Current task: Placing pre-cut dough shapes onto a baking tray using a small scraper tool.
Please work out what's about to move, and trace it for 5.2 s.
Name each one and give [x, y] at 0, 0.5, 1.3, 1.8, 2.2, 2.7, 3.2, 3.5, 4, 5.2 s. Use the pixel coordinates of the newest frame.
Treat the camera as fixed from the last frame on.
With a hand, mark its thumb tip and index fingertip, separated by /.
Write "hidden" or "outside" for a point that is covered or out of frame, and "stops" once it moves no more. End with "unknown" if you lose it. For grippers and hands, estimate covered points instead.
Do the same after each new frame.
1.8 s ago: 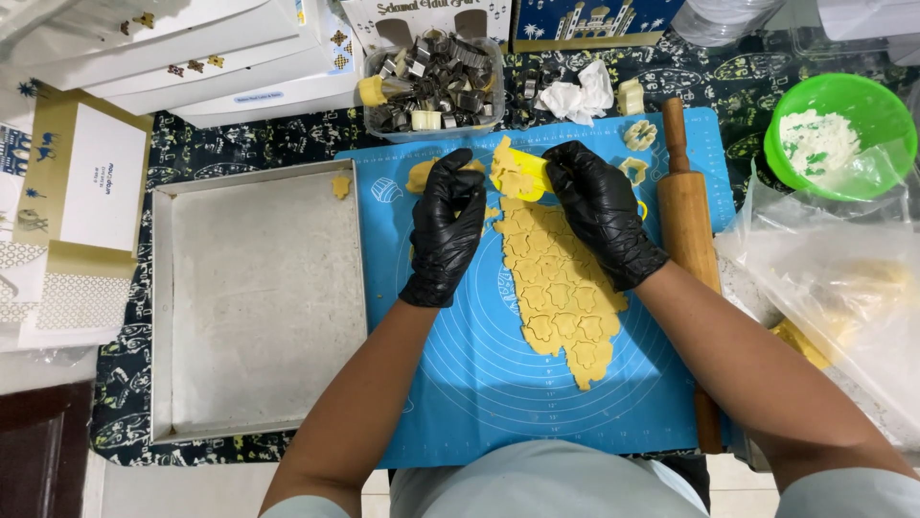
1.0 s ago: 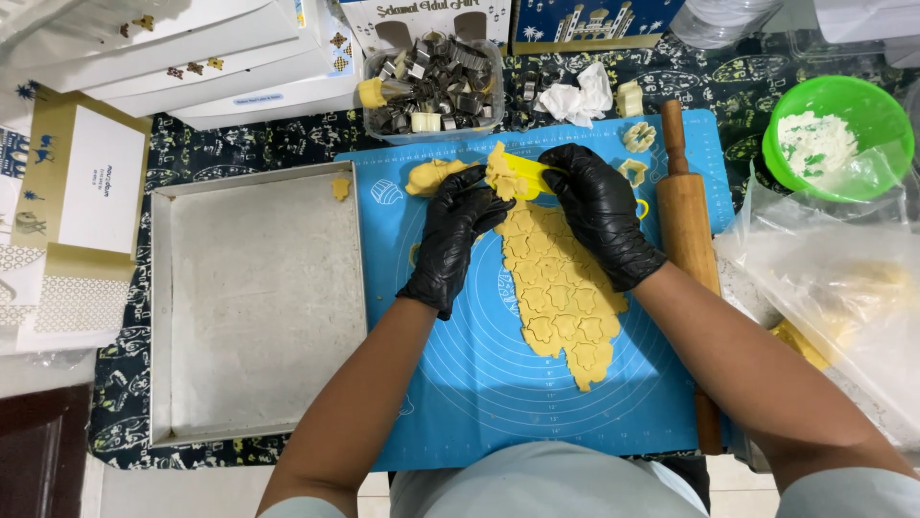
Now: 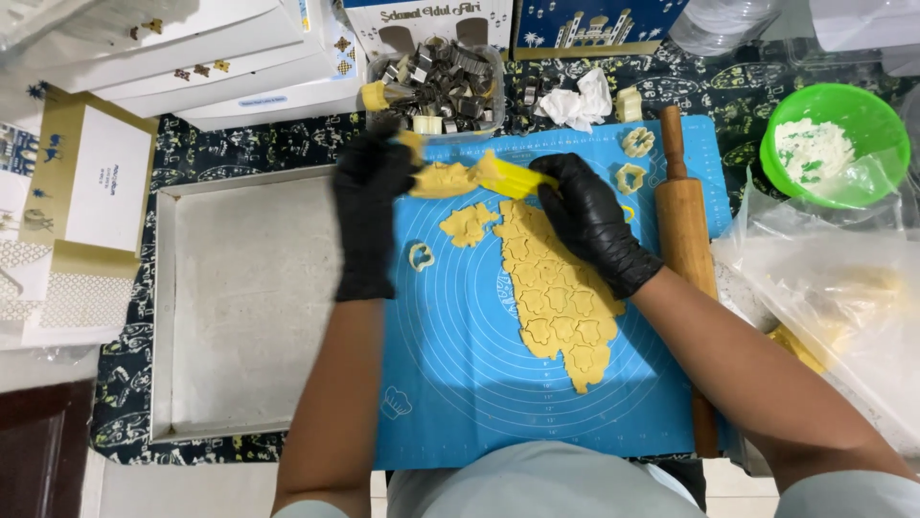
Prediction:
yellow plastic scraper: [526, 178] [523, 192] [532, 187] [565, 165] [576, 170] [586, 169] [579, 174] [570, 183] [569, 184] [557, 210]
flower-shaped dough cutout: [410, 144] [292, 189] [319, 185] [491, 189] [518, 187] [516, 187] [315, 176] [317, 192] stops
left hand: [411, 148]/[392, 120] [300, 189]/[282, 175] [323, 183]/[310, 169] [491, 196]/[490, 163] [519, 196]/[513, 163] [518, 196]/[512, 164] [316, 178]/[305, 159] [319, 192]/[311, 173] [321, 186]/[317, 171] [524, 230]/[523, 201]
right hand: [539, 186]/[533, 169] [530, 194]/[519, 186] [542, 188]/[530, 176] [525, 203]/[544, 147] [527, 202]/[535, 167] [533, 196]/[540, 168] [534, 194]/[538, 168] [529, 197]/[533, 173] [530, 197]/[532, 174] [522, 201]/[522, 179]

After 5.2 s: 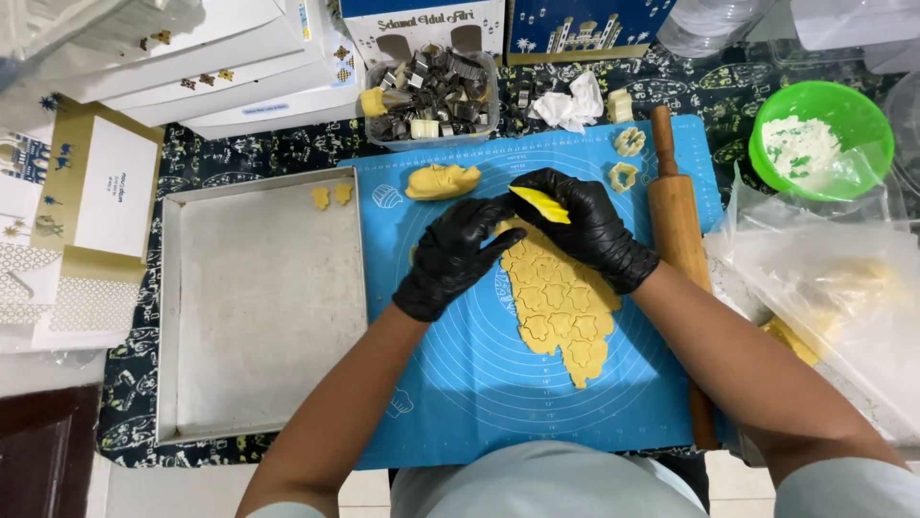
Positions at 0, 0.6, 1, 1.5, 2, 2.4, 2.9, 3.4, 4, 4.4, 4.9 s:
yellow plastic scraper: [549, 209] [544, 166] [543, 167] [543, 161] [534, 190] [531, 192] [534, 189] [531, 193] [525, 194] [515, 210] [511, 218]
flower-shaped dough cutout: hidden [513, 223] [513, 223] [513, 223] [513, 223] [513, 223] [513, 223] [512, 211] [505, 207] [497, 229] [496, 241]
left hand: [518, 229]/[516, 201] [464, 211]/[482, 187] [470, 216]/[488, 188] [468, 211]/[486, 180] [467, 207]/[485, 179] [468, 207]/[482, 179] [467, 209]/[483, 182] [466, 206]/[482, 179] [492, 204]/[498, 177] [486, 217]/[492, 195] [495, 220]/[499, 200]
right hand: [515, 201]/[514, 179] [555, 164]/[554, 142] [555, 162]/[546, 143] [551, 144]/[555, 142] [520, 180]/[522, 178] [515, 196]/[510, 185] [518, 197]/[520, 188] [521, 183]/[517, 172] [528, 181]/[520, 169] [513, 195]/[512, 182] [505, 207]/[511, 188]

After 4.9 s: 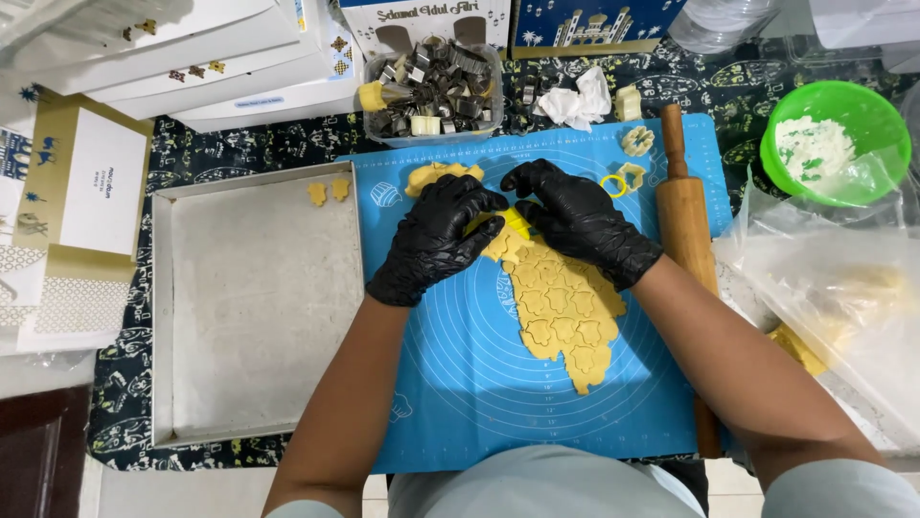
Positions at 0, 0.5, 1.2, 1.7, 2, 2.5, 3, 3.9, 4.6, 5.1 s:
yellow plastic scraper: [516, 220] [518, 222] [518, 220] [524, 182] [522, 183] [522, 180] stops
flower-shaped dough cutout: [500, 243] [500, 245] [499, 243] [500, 200] [496, 203] [495, 196] [496, 192] [494, 197] [498, 184] [495, 188]
left hand: [500, 222]/[504, 202] [500, 219]/[503, 207] [492, 224]/[496, 210] [482, 194]/[466, 168] [483, 195]/[467, 173] [480, 194]/[463, 173] [483, 198]/[468, 177] [474, 194]/[465, 182] [463, 180]/[451, 171] [464, 183]/[479, 187]
right hand: [509, 208]/[516, 189] [509, 211]/[520, 181] [512, 211]/[520, 181] [527, 183]/[528, 159] [525, 187]/[523, 158] [527, 183]/[525, 152] stops

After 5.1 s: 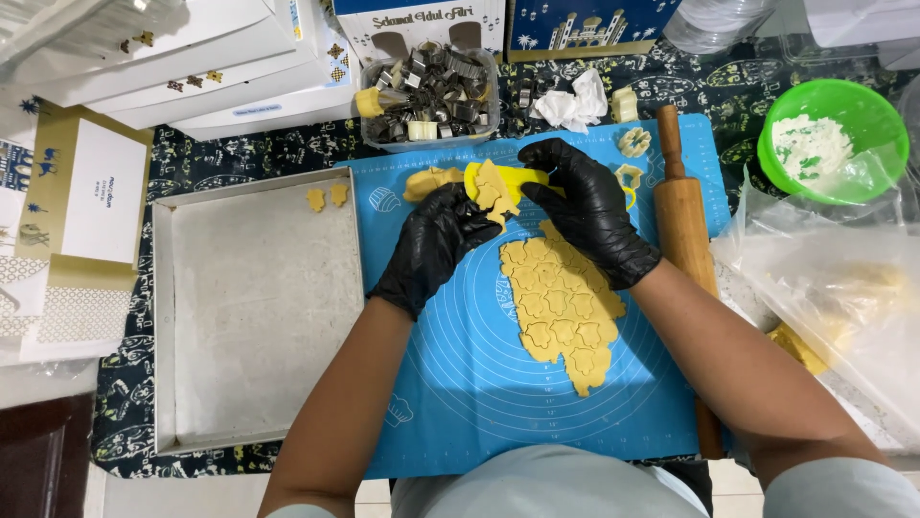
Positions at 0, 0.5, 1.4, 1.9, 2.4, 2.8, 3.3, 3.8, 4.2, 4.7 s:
flower-shaped dough cutout: [490, 191] [487, 192] [469, 186] [468, 189] [465, 188] [465, 186] [465, 179] [268, 174] [286, 205] [288, 208]
left hand: [459, 186]/[475, 190] [453, 187]/[471, 189] [471, 193]/[466, 171] [465, 187]/[466, 176] [462, 187]/[463, 166] [473, 201]/[465, 164] [465, 187]/[459, 162] [275, 169]/[260, 164] [289, 199]/[280, 191] [273, 198]/[276, 208]

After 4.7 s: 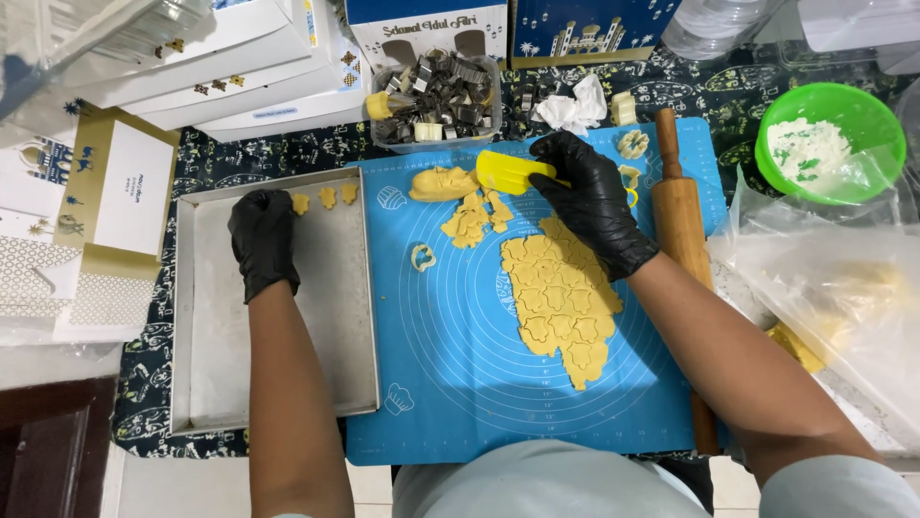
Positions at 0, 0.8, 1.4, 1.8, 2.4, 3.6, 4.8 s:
yellow plastic scraper: [522, 174] [515, 181] [592, 156] [601, 169] [600, 192] [603, 201] [553, 193]
flower-shaped dough cutout: hidden hidden [574, 223] [574, 223] [574, 223] [576, 219] [525, 199]
left hand: [286, 196]/[289, 205] [290, 179]/[288, 174] [484, 190]/[492, 163] [482, 196]/[493, 177] [482, 192]/[492, 169] [495, 203]/[492, 171] [505, 203]/[511, 185]
right hand: [532, 172]/[534, 142] [528, 179]/[530, 149] [617, 140]/[594, 132] [622, 150]/[590, 146] [613, 180]/[598, 160] [601, 191]/[588, 173] [565, 179]/[562, 167]

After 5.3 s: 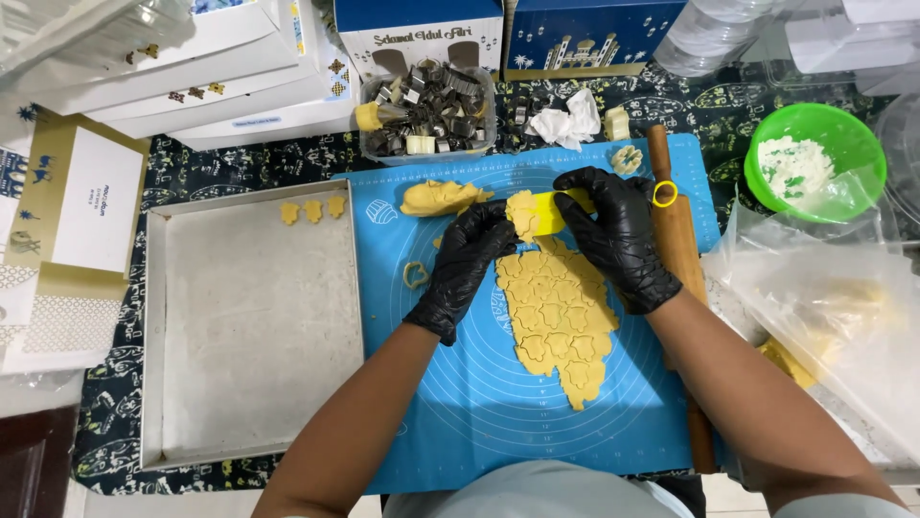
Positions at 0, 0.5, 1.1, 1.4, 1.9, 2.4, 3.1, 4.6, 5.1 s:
left hand: [514, 223]/[511, 204] [508, 222]/[507, 205] [477, 220]/[507, 217] [546, 267]/[555, 261] [495, 222]/[493, 196] [504, 246]/[515, 202] [499, 235]/[512, 212] [520, 234]/[507, 202] [515, 222]/[507, 196]

